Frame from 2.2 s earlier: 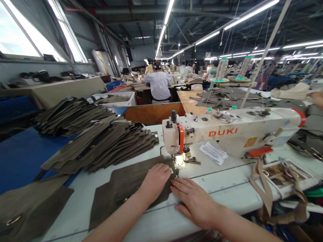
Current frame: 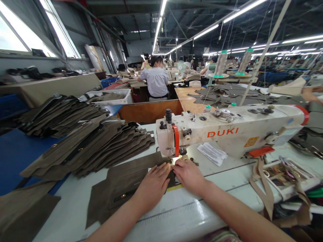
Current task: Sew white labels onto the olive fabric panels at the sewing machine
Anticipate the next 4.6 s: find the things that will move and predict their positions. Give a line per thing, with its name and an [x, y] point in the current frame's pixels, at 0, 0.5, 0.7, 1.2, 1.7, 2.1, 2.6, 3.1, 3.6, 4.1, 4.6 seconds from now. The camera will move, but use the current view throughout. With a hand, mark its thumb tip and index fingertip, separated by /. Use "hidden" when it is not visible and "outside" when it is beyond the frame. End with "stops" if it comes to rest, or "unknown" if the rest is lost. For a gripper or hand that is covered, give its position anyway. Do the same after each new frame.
olive fabric panel with zipper: [129, 187] [130, 185] [132, 184] [132, 183] [132, 178] [113, 212] [87, 170] [65, 134] [67, 144] stops
olive fabric panel with zipper: [18, 214] [18, 214] [18, 214] [18, 214] [18, 214] [18, 214] [18, 214] [18, 214] [18, 214] outside outside
white label: hidden hidden hidden hidden hidden [157, 181] [132, 147] [111, 119] [95, 118] stops
right hand: [175, 171]/[173, 172] [174, 170]/[173, 171] [175, 170]/[174, 171] [175, 170]/[175, 171] [175, 170]/[176, 173] [174, 178]/[173, 182] [173, 180]/[172, 185] [173, 181]/[171, 185] [174, 184]/[171, 186] stops

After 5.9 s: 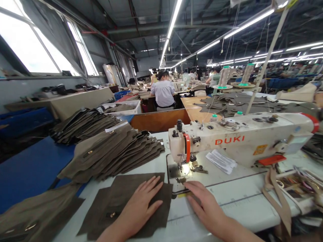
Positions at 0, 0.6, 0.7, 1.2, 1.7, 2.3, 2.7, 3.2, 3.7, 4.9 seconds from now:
olive fabric panel with zipper: [126, 203] [138, 198] [138, 197] [140, 195] [139, 195] [139, 200] stops
white label: hidden hidden hidden [218, 158] [218, 158] [186, 195] [171, 182] [166, 179] [168, 182] [168, 182]
left hand: [159, 199]/[164, 183] [169, 185]/[170, 173] [169, 185]/[170, 173] [169, 184]/[170, 172] [168, 183]/[170, 172] [179, 197]/[187, 182] [161, 184]/[168, 184] [172, 184]/[175, 187] [174, 185]/[179, 188] [170, 188]/[179, 186]
right hand: [191, 196]/[181, 185] [222, 162]/[219, 164] [221, 163]/[219, 164] [221, 161]/[220, 164] [224, 158]/[221, 162] [188, 192]/[184, 197] [183, 213]/[175, 199] [182, 215]/[174, 201] [182, 215]/[174, 199] [184, 186]/[182, 188]

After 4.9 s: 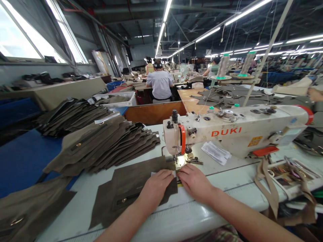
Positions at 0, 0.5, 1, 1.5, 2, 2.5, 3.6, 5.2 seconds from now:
olive fabric panel with zipper: [132, 191] [132, 191] [138, 181] [139, 180] [140, 179] [141, 176] [70, 184] [81, 142]
white label: [164, 174] [162, 175] [156, 166] [157, 166] [158, 166] hidden hidden [104, 118]
left hand: [166, 180]/[175, 178] [167, 184]/[175, 176] [171, 173]/[177, 165] [172, 174]/[179, 166] [172, 173]/[179, 165] [171, 169]/[178, 162] [36, 184]/[47, 172] unknown
right hand: [179, 178]/[178, 180] [178, 177]/[176, 177] [179, 168]/[178, 169] [180, 168]/[179, 169] [180, 168]/[179, 169] [180, 169]/[179, 170] [178, 179]/[176, 184] [178, 183]/[176, 183]

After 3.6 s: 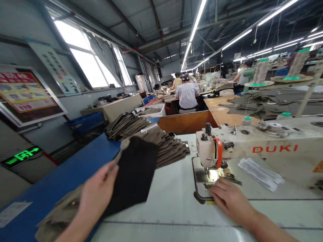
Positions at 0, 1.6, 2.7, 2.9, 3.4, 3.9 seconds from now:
olive fabric panel with zipper: [132, 175] [135, 144] stops
olive fabric panel with zipper: [61, 216] hidden [161, 194] [165, 191] [168, 187] [167, 186]
right hand: [213, 192]/[210, 196] [213, 196]/[211, 196] [218, 193]/[214, 196] [259, 174]/[252, 174] [260, 170]/[256, 172] [261, 169]/[259, 173]

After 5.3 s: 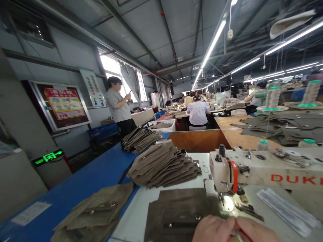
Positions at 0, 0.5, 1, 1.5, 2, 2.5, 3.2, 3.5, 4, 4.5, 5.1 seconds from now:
olive fabric panel with zipper: [179, 215] [179, 215] [174, 210] [176, 214] [178, 213] [179, 211] [180, 212] [180, 212] [180, 213] [185, 207] [186, 204]
white label: [234, 233] [219, 231] [211, 228] [213, 222] [213, 214] [218, 208] [219, 208] [217, 209] [201, 205] [204, 198] [206, 197]
left hand: [236, 238]/[232, 221] [210, 229]/[214, 230] [201, 224]/[203, 223] [207, 220]/[212, 224] [209, 217]/[216, 222] [215, 210]/[220, 214] [215, 212]/[221, 216] [213, 214]/[222, 216] [217, 223]/[224, 215] [221, 215]/[226, 207] [222, 213]/[228, 206]

